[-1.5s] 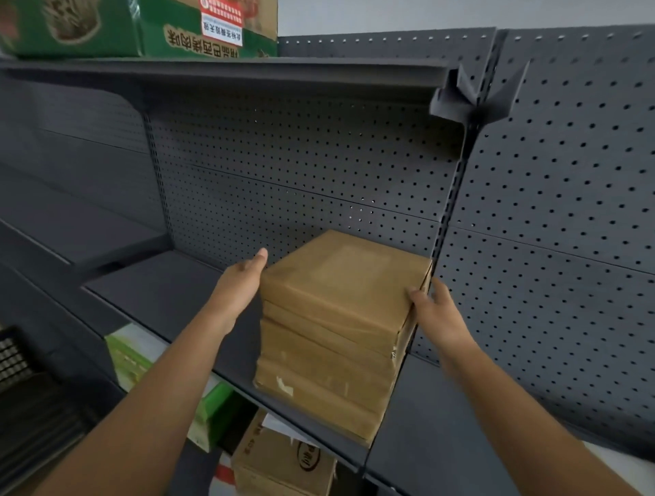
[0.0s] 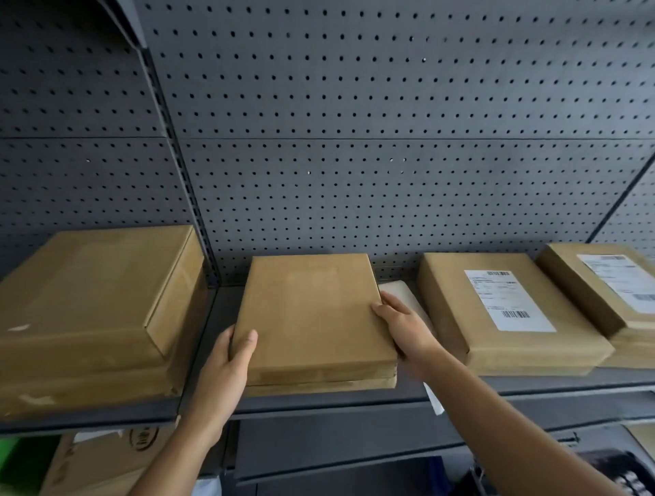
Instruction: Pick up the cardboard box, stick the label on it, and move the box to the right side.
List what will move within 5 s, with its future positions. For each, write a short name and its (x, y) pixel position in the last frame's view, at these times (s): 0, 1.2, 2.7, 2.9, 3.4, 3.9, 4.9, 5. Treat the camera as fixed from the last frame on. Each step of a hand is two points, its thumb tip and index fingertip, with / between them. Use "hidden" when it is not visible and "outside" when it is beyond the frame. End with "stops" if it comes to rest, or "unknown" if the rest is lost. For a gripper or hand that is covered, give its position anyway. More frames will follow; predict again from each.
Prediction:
white label backing strip: (407, 312) (408, 334) (416, 369) (416, 367) (426, 345) (440, 356) (426, 366) (423, 364)
left hand: (250, 327)/(250, 321) (251, 328)/(247, 326) (298, 312)/(297, 291) (332, 310)/(332, 291) (394, 288)/(394, 298) (423, 287)/(420, 303) (419, 319)/(421, 323) (417, 323)/(417, 329)
right hand: (374, 304)/(367, 294) (393, 341)/(403, 326) (412, 321)/(395, 296) (415, 316)/(400, 300) (430, 289)/(424, 282) (457, 311)/(450, 299) (441, 303)/(436, 304) (448, 289)/(443, 290)

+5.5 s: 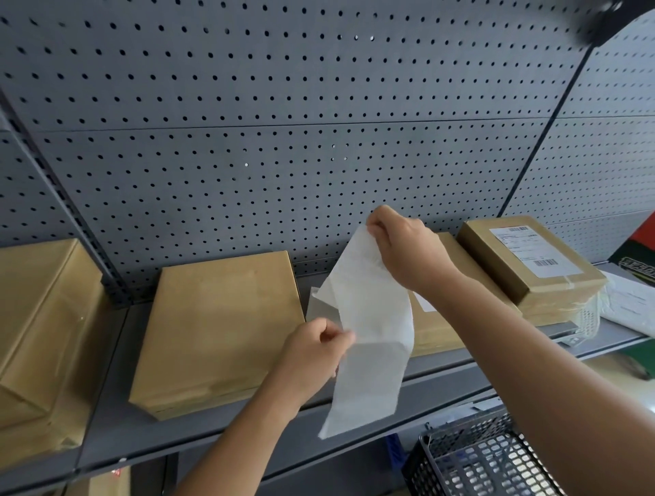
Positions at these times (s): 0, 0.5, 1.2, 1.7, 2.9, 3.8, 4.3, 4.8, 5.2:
white label backing strip: (368, 343) (371, 344) (357, 351) (368, 360) (369, 401) stops
white shipping label: (363, 256) (362, 256) (377, 199) (367, 202) (304, 302) (218, 305) (228, 310) (230, 312) (223, 313)
left hand: (349, 324)/(341, 343) (343, 279)/(337, 304) (341, 302)/(338, 320) (324, 282)/(310, 291) (282, 285)/(273, 282) (191, 293)/(186, 293) (206, 298)/(189, 291) (210, 292)/(208, 268) (215, 297)/(213, 271)
right hand: (381, 224)/(378, 231) (370, 227)/(365, 232) (413, 140)/(405, 147) (405, 162)/(394, 165) (330, 276)/(325, 274) (241, 275)/(244, 277) (247, 284)/(254, 266) (244, 288)/(245, 274) (229, 297)/(233, 278)

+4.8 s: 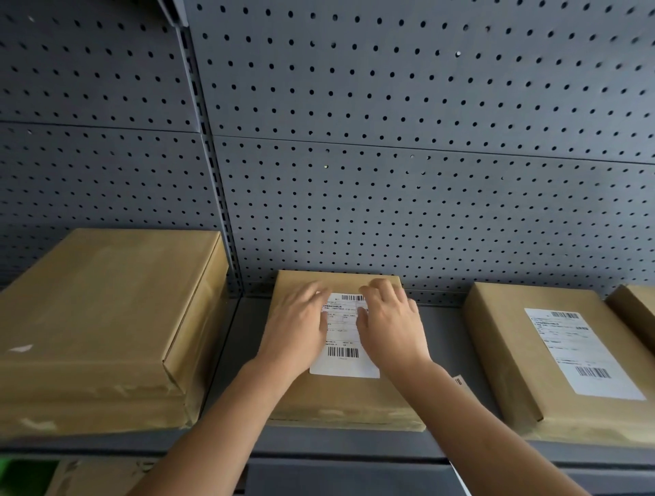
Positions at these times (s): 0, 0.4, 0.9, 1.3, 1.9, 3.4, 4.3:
flat cardboard box: (343, 346) (343, 346) (343, 346) (343, 346) (343, 346) (592, 314) (604, 335)
white shipping label: (345, 334) (338, 334) (341, 335) (341, 335) (345, 339) (608, 294) (632, 322)
left hand: (328, 309)/(327, 282) (333, 315)/(329, 286) (335, 330)/(337, 300) (331, 345)/(328, 307) (332, 393)/(334, 340) (556, 335)/(526, 330) (555, 315)/(505, 280)
right hand: (360, 311)/(361, 295) (348, 319)/(347, 296) (347, 329)/(342, 302) (347, 352)/(349, 317) (332, 396)/(336, 349) outside outside

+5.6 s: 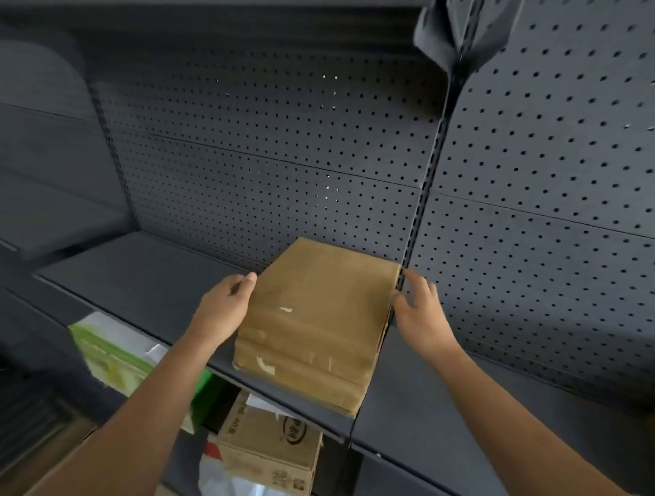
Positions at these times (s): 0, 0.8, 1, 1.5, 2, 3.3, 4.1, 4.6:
flat cardboard box with a white scuff: (322, 305) (460, 342) (490, 380) (472, 400) (483, 401) (532, 413) stops
left hand: (255, 273)/(252, 284) (429, 332)/(410, 340) (464, 368)/(443, 378) (454, 388)/(435, 401) (473, 390)/(448, 362) outside/(639, 433) outside outside
right hand: (395, 290)/(404, 273) (582, 371)/(581, 355) (619, 418)/(616, 403) (584, 441)/(584, 422) outside outside outside outside

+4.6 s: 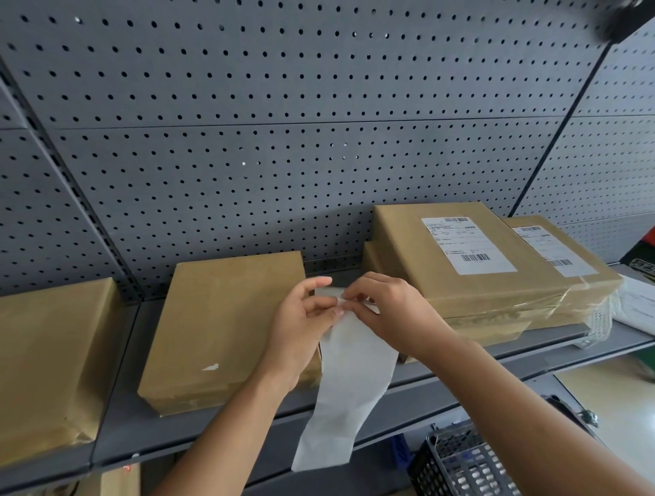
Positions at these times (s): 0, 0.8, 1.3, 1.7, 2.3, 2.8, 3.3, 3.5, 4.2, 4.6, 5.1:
white label backing strip: (350, 376) (372, 357) (368, 347) (362, 339) (372, 374) (363, 383) stops
white shipping label: hidden hidden (365, 233) (379, 189) (371, 195) (330, 244) (238, 262) (211, 270) (218, 289) (237, 302) (238, 305)
left hand: (343, 307)/(332, 281) (342, 282)/(337, 290) (349, 307)/(349, 313) (350, 311)/(349, 317) (360, 316)/(353, 306) (283, 237)/(314, 263) (221, 268)/(230, 267) (185, 276)/(195, 275) (192, 287)/(195, 289) (215, 299)/(205, 292) (216, 304)/(203, 298)
right hand: (344, 303)/(345, 299) (354, 260)/(352, 264) (387, 200)/(383, 204) (425, 124)/(414, 129) (392, 177)/(384, 182) (345, 216)/(340, 218) (230, 296)/(227, 284) (227, 279)/(228, 253) (257, 279)/(256, 294) (269, 290)/(273, 302) (270, 298)/(278, 305)

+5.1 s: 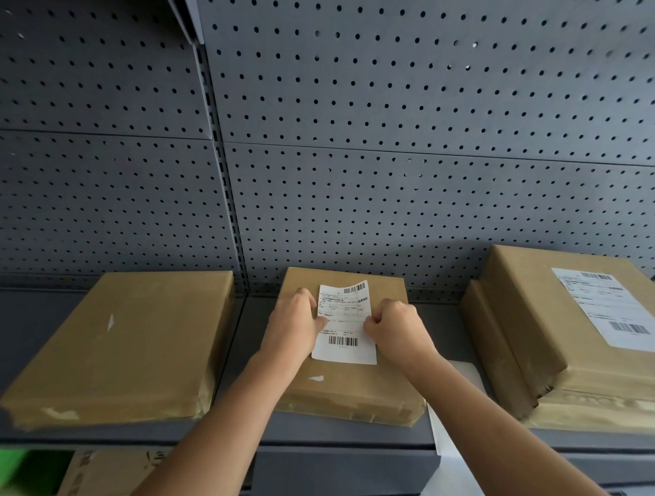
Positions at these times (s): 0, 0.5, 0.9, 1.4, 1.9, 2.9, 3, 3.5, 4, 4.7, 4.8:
flat cardboard box with a white scuff: (346, 344) (346, 344) (346, 344) (346, 344) (346, 344) (342, 348) (344, 350) (422, 284) outside outside outside
white shipping label: (345, 322) (346, 325) (343, 324) (343, 321) (344, 323) (345, 328) (346, 328) (423, 256) outside outside outside
left hand: (323, 317)/(312, 308) (334, 302)/(329, 277) (334, 304)/(333, 278) (336, 316)/(337, 288) (322, 328)/(319, 296) (284, 360)/(264, 342) (285, 360)/(276, 353) (352, 294)/(336, 294) (611, 265)/(557, 274) (632, 291)/(575, 300) (623, 285)/(567, 294)
right hand: (375, 321)/(383, 330) (369, 308)/(366, 294) (350, 308)/(351, 286) (344, 318)/(342, 294) (360, 331)/(366, 303) (401, 376)/(413, 356) (406, 377)/(407, 361) (519, 306)/(510, 284) outside outside outside

